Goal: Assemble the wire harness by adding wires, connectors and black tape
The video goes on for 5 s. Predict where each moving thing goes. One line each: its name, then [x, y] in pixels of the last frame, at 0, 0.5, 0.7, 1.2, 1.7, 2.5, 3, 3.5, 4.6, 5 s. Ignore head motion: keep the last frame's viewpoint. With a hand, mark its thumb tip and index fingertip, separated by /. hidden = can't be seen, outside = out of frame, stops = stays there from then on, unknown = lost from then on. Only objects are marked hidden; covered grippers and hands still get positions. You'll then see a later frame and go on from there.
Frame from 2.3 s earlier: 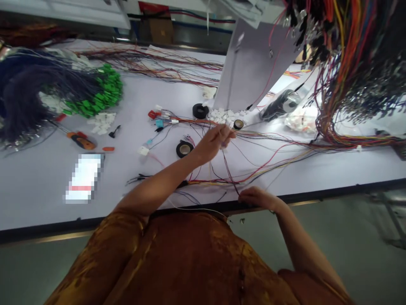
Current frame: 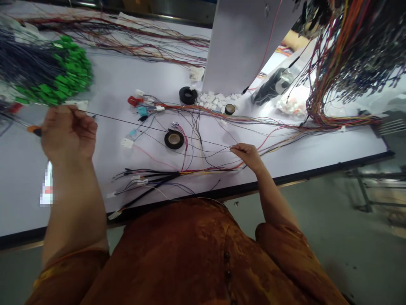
thin dark wire: [165, 131] [174, 132] [196, 137] [209, 136] [176, 164] hidden hidden hidden hidden hidden
left hand: [76, 105]/[68, 108] [93, 118]/[90, 122] [154, 146]/[153, 149] [155, 108]/[156, 122] [116, 161]/[124, 168] [105, 192]/[103, 187] [100, 182]/[96, 184] [94, 186]/[100, 185] [102, 186]/[102, 187] [96, 187]/[98, 190]
right hand: [232, 150]/[232, 152] [248, 134]/[242, 143] [246, 136]/[241, 147] [254, 140]/[251, 147] [218, 143]/[219, 133] [108, 184]/[110, 185] [104, 184]/[113, 186] [109, 185]/[116, 188] [107, 188]/[119, 191] [118, 185]/[127, 187]

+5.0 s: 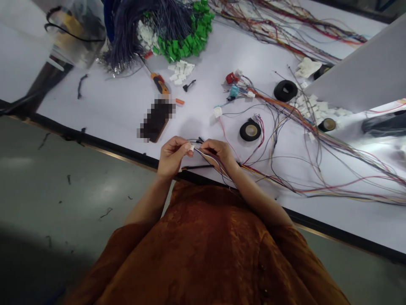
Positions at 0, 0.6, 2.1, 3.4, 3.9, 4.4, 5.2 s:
large black tape roll with tan core: [250, 130] [250, 130] [202, 135] [204, 133] [219, 143] [219, 141] [230, 142]
wire harness with black taped branches: [236, 164] [236, 164] [235, 163] [236, 164] [240, 166] [245, 167] [245, 167]
left hand: [189, 143]/[185, 146] [190, 142]/[191, 142] [180, 136]/[182, 135] [188, 137]/[189, 137] [202, 146]/[203, 141] [211, 153]/[212, 154] [209, 144]/[209, 142]
right hand: [201, 150]/[204, 155] [199, 150]/[199, 154] [200, 130]/[194, 126] [205, 152]/[212, 136] [220, 143]/[224, 133] [224, 142]/[227, 131] [235, 144]/[235, 134]

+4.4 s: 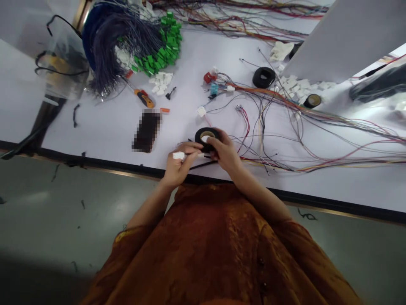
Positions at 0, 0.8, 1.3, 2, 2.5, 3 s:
large black tape roll with tan core: [207, 139] [218, 138] [206, 142] [219, 145] [219, 159] hidden
wire harness with black taped branches: [239, 158] [240, 159] [236, 157] [241, 160] [234, 159] [228, 156]
left hand: [196, 150]/[198, 152] [195, 143]/[196, 141] [204, 146]/[207, 146] [209, 148]/[207, 150] [209, 154]/[208, 154] [201, 147]/[200, 152]
right hand: [209, 138]/[212, 128] [221, 139]/[220, 129] [214, 161]/[210, 154] [214, 153]/[218, 132] [210, 155]/[210, 156] unknown

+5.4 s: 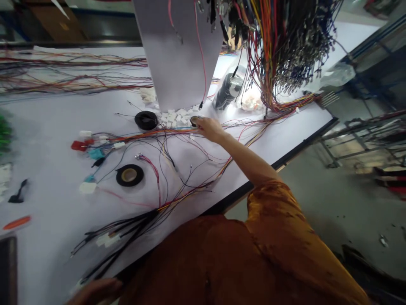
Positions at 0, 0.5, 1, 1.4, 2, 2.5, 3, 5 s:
blue wire with light blue connector: [155, 131] [143, 136] [180, 88] [191, 88] [224, 134] [190, 172] [147, 167] [124, 252]
right hand: [200, 128]/[198, 128] [177, 132]/[178, 130] [214, 87]/[209, 97] [242, 95]/[241, 102] [262, 107]/[249, 116] [200, 182]/[199, 183] [201, 174]/[204, 180] [207, 140]/[210, 128]

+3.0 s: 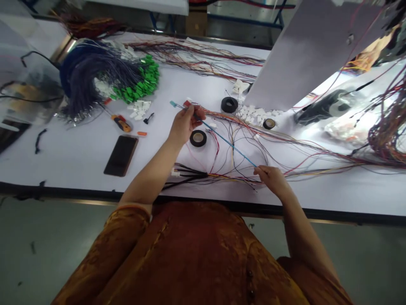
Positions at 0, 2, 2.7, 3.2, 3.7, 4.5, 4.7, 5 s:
blue wire with light blue connector: [222, 138] [184, 183] [171, 182] [183, 182] [191, 183] [196, 182] stops
left hand: [193, 102]/[200, 106] [154, 191]/[159, 187] [145, 174]/[145, 181] [158, 176]/[163, 179] [184, 180]/[186, 182] [188, 179]/[189, 181] stops
right hand: [256, 169]/[254, 176] [274, 144]/[285, 135] [202, 178]/[202, 183] [195, 169]/[194, 170] [203, 158]/[204, 155] [203, 164]/[203, 165] [203, 166]/[204, 165] [195, 167]/[193, 166]

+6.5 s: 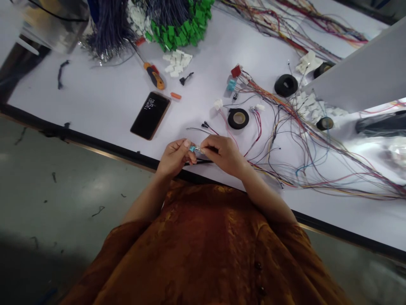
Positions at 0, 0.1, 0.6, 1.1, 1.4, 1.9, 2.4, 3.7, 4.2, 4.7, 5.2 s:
large black tape roll with tan core: [238, 119] [238, 119] [238, 119] [238, 119] [238, 119] [237, 118] [212, 132] [203, 155] [204, 139] [218, 140] [212, 145]
wire harness with black taped branches: [240, 161] [240, 161] [240, 161] [240, 161] [240, 161] [240, 161] [240, 161] [242, 164] [250, 169] [245, 167] [252, 172]
blue wire with light blue connector: [196, 151] [195, 151] [197, 153] [197, 153] [195, 152] [190, 144] [190, 140] [193, 142] [199, 148] [195, 139] [208, 159]
left hand: [191, 140]/[194, 149] [191, 140]/[194, 150] [192, 142]/[194, 152] [194, 144]/[194, 151] [191, 145]/[191, 148] [184, 141]/[184, 141] [184, 135]/[186, 137] [190, 139]/[191, 140] [202, 148]/[202, 147] [202, 142]/[203, 139] [218, 159]/[223, 158]
right hand: [203, 149]/[203, 155] [204, 150]/[203, 156] [203, 151]/[207, 156] [201, 151]/[203, 157] [200, 151]/[200, 156] [236, 119]/[239, 120] [214, 125]/[212, 119] [208, 156]/[209, 143] [208, 144]/[209, 131] [220, 142]/[223, 129] [219, 138]/[222, 128]

